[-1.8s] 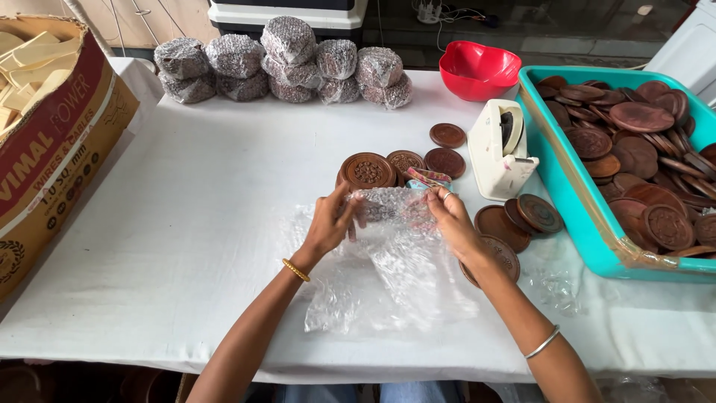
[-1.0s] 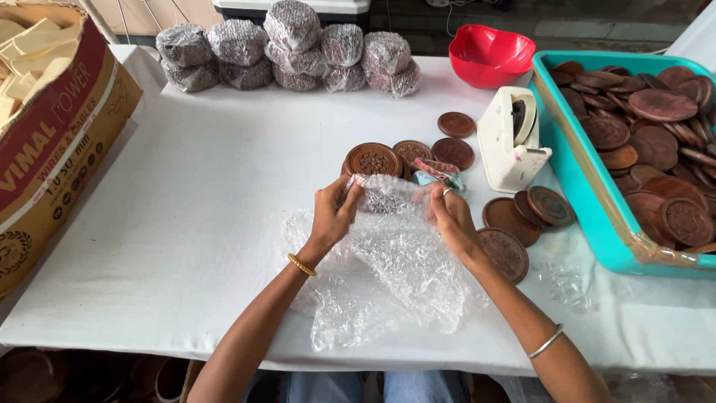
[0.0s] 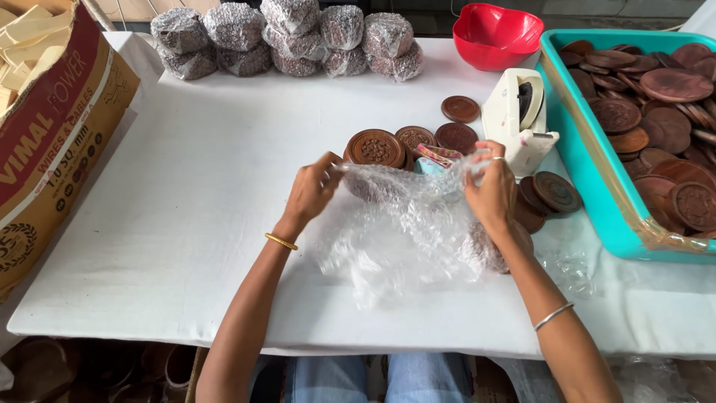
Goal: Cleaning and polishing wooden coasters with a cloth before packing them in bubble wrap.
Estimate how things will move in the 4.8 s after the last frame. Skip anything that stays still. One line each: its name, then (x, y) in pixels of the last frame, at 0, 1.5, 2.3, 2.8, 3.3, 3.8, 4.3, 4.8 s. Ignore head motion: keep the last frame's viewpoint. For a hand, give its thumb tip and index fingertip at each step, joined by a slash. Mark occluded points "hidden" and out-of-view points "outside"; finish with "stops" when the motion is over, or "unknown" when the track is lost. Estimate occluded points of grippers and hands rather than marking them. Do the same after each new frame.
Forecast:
clear bubble wrap sheet: (403, 229) (404, 271) (407, 280) (412, 272) (426, 257) (414, 257) (402, 259) (408, 260)
scrap of clear tape: hidden hidden hidden (434, 196) (458, 168) (567, 196) (553, 277) (556, 251)
left hand: (346, 173)/(344, 169) (395, 205)/(390, 202) (400, 207)/(404, 203) (396, 197)/(400, 198) (392, 196)/(395, 194) (374, 186)/(377, 186) (368, 189)/(367, 192) (374, 192)/(371, 198)
right hand: (461, 170)/(473, 158) (424, 190)/(422, 202) (409, 203)/(407, 196) (435, 175)/(434, 175) (477, 155)/(478, 158) (591, 182)/(601, 182) (563, 279)/(563, 265) (555, 253)/(567, 239)

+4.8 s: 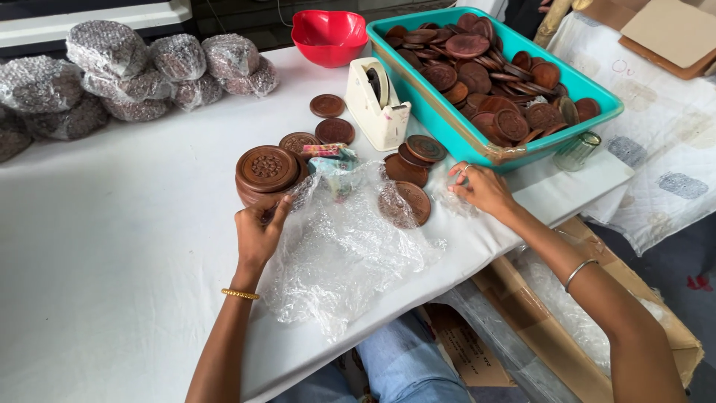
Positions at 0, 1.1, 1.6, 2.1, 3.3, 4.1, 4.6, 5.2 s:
clear bubble wrap sheet: (345, 246) (350, 230) (342, 227) (341, 240) (336, 244) (356, 236) (355, 208) (335, 250)
left hand: (288, 198)/(288, 205) (255, 199)/(245, 189) (225, 187)/(232, 183) (217, 182)/(230, 185) (218, 184)/(227, 189) (259, 185)/(242, 180) (237, 185)/(287, 215) (265, 190)/(265, 199)
right hand: (451, 189)/(454, 175) (353, 144)/(352, 150) (353, 140)/(352, 146) (347, 187)/(346, 179) (348, 204)/(341, 188) (332, 175)/(333, 168) (355, 132)/(363, 128) (365, 175)/(328, 142)

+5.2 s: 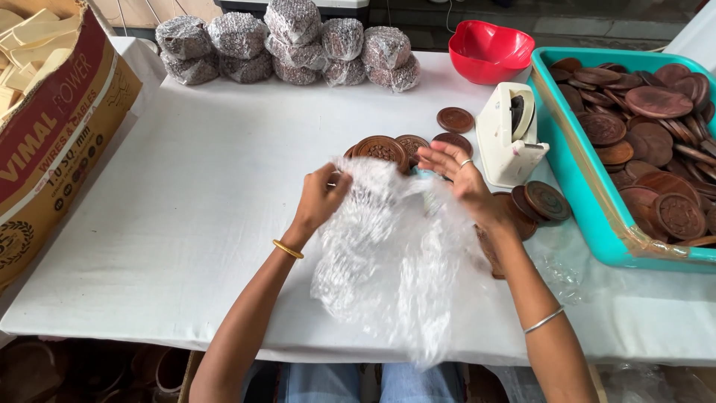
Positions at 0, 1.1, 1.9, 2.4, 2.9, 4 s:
clear bubble wrap sheet: (392, 255) (413, 279) (410, 259) (406, 258) (433, 285) (420, 285)
left hand: (353, 173)/(351, 181) (367, 210)/(358, 187) (349, 191)/(344, 182) (338, 164)/(342, 166) (364, 181)/(361, 187) (386, 197)/(386, 208)
right hand: (448, 196)/(428, 150) (427, 171)/(423, 168) (453, 155)/(451, 164) (467, 148)/(464, 166) (455, 163)/(474, 147) (410, 184)/(410, 183)

